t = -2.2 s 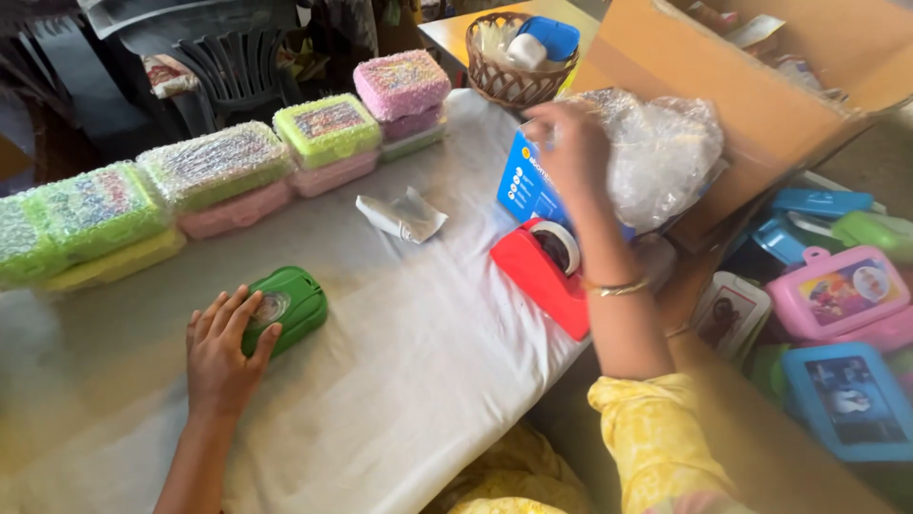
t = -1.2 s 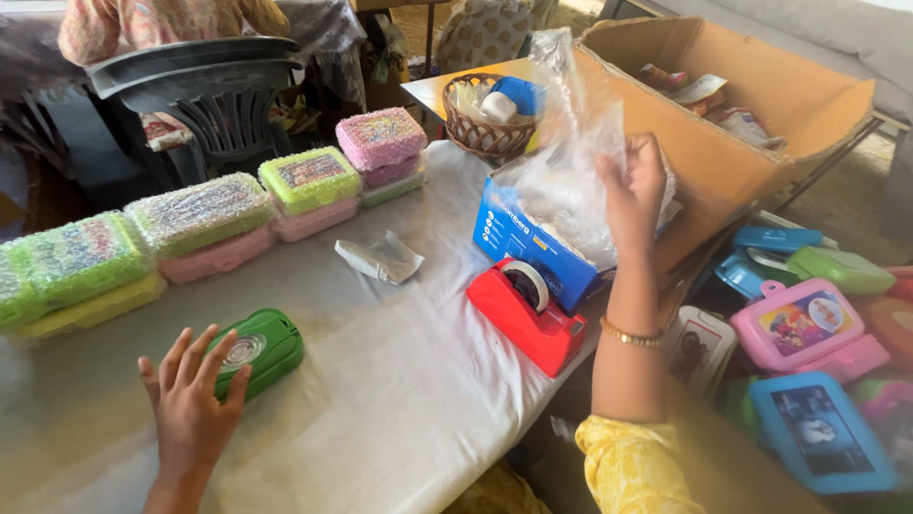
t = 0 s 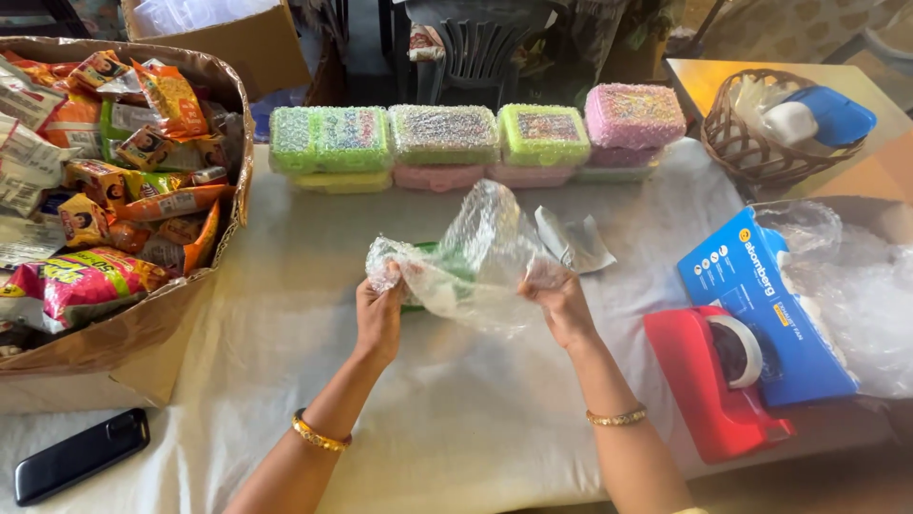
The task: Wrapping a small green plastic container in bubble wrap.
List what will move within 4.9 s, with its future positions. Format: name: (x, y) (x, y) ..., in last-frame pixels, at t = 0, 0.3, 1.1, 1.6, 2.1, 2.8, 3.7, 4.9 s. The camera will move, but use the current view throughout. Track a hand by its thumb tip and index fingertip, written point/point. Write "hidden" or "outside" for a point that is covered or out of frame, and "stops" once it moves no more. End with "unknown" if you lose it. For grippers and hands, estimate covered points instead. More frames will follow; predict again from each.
clear bubble wrap sheet: (474, 267) (474, 261) (475, 323) (489, 309) (487, 274) (468, 287) (474, 284) (475, 278)
left hand: (397, 263)/(417, 273) (390, 275)/(395, 261) (455, 310)/(466, 298) (446, 309)/(454, 305) (433, 305)/(440, 291) (410, 288)/(404, 254) (426, 330)/(412, 319) (423, 304)/(403, 290)
right hand: (524, 288)/(526, 279) (523, 277)/(534, 276) (483, 299)/(482, 293) (523, 278)/(535, 270) (441, 336)/(447, 315) (437, 352)/(434, 308) (447, 344)/(438, 312) (474, 310)/(467, 301)

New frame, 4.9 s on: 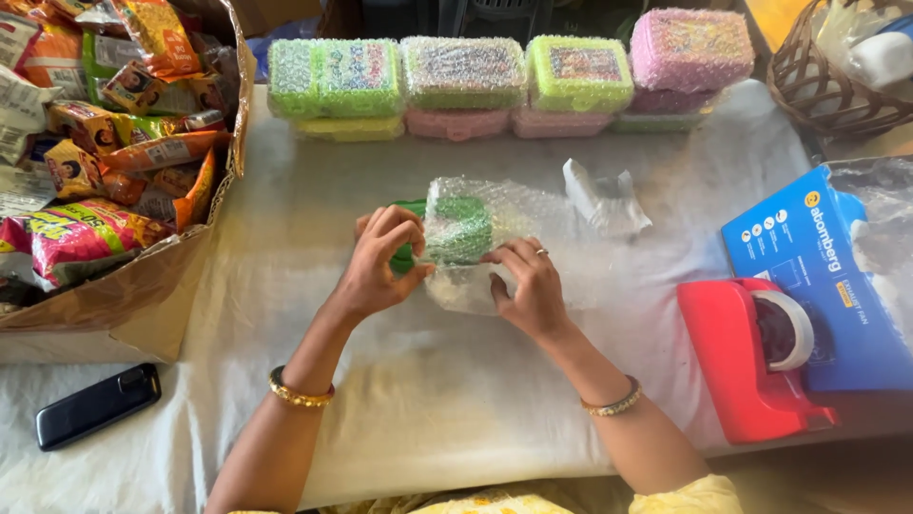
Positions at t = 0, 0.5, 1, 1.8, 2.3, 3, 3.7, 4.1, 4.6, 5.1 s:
small green plastic container: (439, 233) (439, 233) (439, 233) (439, 233) (439, 233) (439, 233) (439, 233) (439, 233) (429, 279) (445, 359)
clear bubble wrap sheet: (495, 243) (492, 243) (498, 233) (508, 231) (500, 229) (488, 223) (464, 226) (510, 204) (505, 185) (498, 224)
left hand: (436, 269)/(415, 253) (417, 246)/(421, 233) (433, 273)/(449, 266) (469, 299)/(457, 295) (456, 280)/(455, 267) (443, 249)/(437, 241) (373, 265)/(395, 258) (403, 248)/(407, 235) (390, 250)/(399, 246) (397, 282)/(413, 292)
right hand: (492, 276)/(485, 267) (458, 307)/(464, 301) (477, 285)/(473, 283) (490, 270)/(489, 268) (477, 285)/(488, 253) (502, 261)/(499, 258) (495, 273)/(497, 262) (402, 325)/(384, 300) (428, 328)/(409, 254) (484, 429)/(443, 329)

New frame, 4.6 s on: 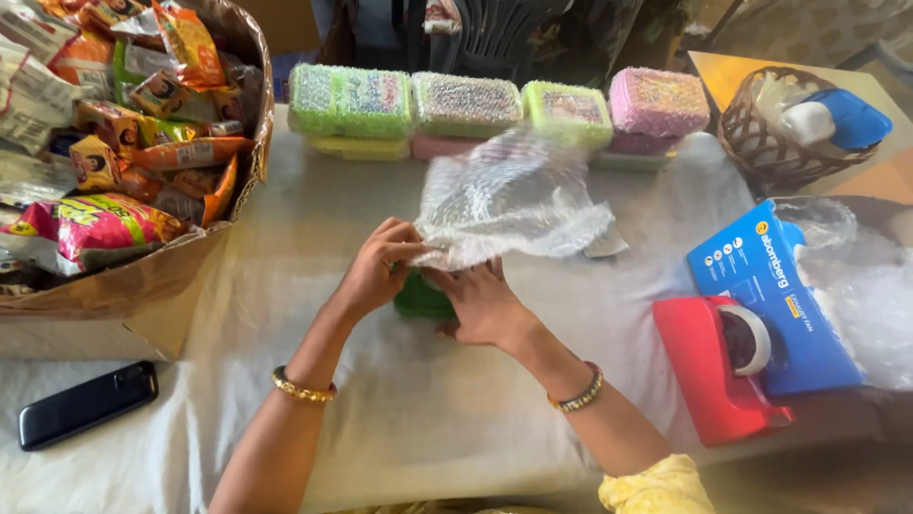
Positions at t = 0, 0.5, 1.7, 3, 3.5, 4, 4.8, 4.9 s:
small green plastic container: (439, 288) (474, 349) (489, 295) (492, 273) (496, 275) (498, 276) (490, 272) (489, 273)
clear bubble wrap sheet: (511, 204) (501, 240) (489, 268) (489, 274) (518, 275) (506, 271) (497, 273) (498, 273)
left hand: (408, 258)/(418, 254) (410, 290)/(425, 299) (415, 272)/(424, 224) (399, 277)/(408, 224) (479, 236)/(498, 193) (483, 234)/(476, 214) (481, 287)/(487, 225) (474, 278)/(474, 213)
right hand: (439, 334)/(424, 263) (512, 410)/(479, 317) (507, 332)/(479, 269) (493, 306)/(489, 249) (497, 305)/(491, 248) (498, 306)/(501, 249) (500, 273)/(501, 257) (496, 274)/(498, 249)

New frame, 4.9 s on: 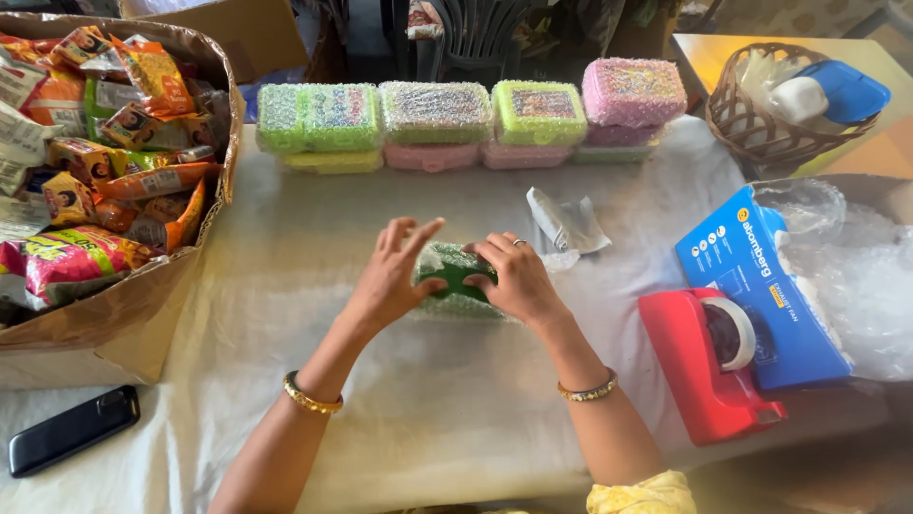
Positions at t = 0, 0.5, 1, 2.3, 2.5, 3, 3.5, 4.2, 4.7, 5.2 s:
left hand: (444, 284)/(438, 219) (370, 271)/(392, 248) (459, 290)/(461, 246) (451, 293)/(459, 282) (456, 308)/(459, 288) (456, 304)/(456, 282) (454, 303)/(447, 286) (446, 283)/(453, 257) (475, 313)/(456, 233) (478, 310)/(467, 243)
right hand: (468, 280)/(467, 254) (464, 266)/(469, 268) (471, 264)/(468, 264) (488, 272)/(475, 263) (488, 272)/(474, 266) (486, 275)/(476, 269) (477, 287)/(485, 279) (471, 291)/(478, 240) (473, 294)/(481, 239) (475, 297)/(479, 252)

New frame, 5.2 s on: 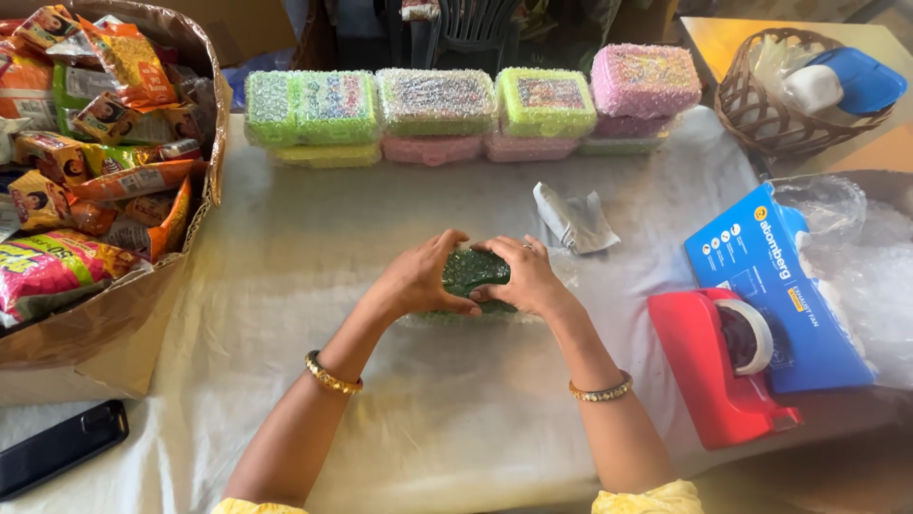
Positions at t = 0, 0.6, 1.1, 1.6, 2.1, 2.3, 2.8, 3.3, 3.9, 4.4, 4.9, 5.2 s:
left hand: (476, 313)/(464, 242) (481, 311)/(465, 254) (480, 308)/(465, 240) (480, 305)/(467, 248) (479, 307)/(473, 254) (478, 304)/(471, 258) (475, 304)/(472, 259) (479, 309)/(471, 267) stops
right hand: (472, 299)/(477, 251) (475, 297)/(477, 254) (472, 289)/(477, 243) (481, 284)/(481, 247) (483, 286)/(482, 246) (485, 286)/(482, 251) (481, 292)/(481, 259) (480, 295)/(484, 256) (489, 255)/(491, 256) (482, 255)/(482, 246) (478, 255)/(484, 254) (474, 257)/(487, 254)

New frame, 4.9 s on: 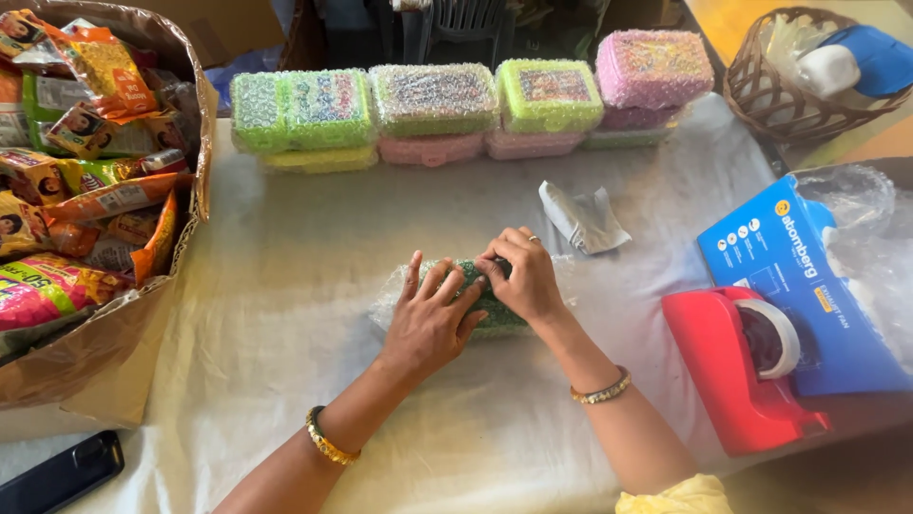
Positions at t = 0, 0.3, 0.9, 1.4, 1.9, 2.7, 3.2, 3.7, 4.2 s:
left hand: (483, 310)/(480, 279) (482, 313)/(476, 280) (477, 308)/(476, 278) (478, 307)/(476, 286) (477, 310)/(477, 286) (470, 343)/(469, 294) (476, 335)/(479, 284) stops
right hand: (479, 261)/(486, 260) (476, 263)/(489, 260) (474, 262)/(487, 259) (476, 360)/(469, 249) (470, 340)/(471, 259) (464, 346)/(450, 245) (475, 344)/(461, 242) (491, 349)/(471, 237) (488, 355)/(464, 243)

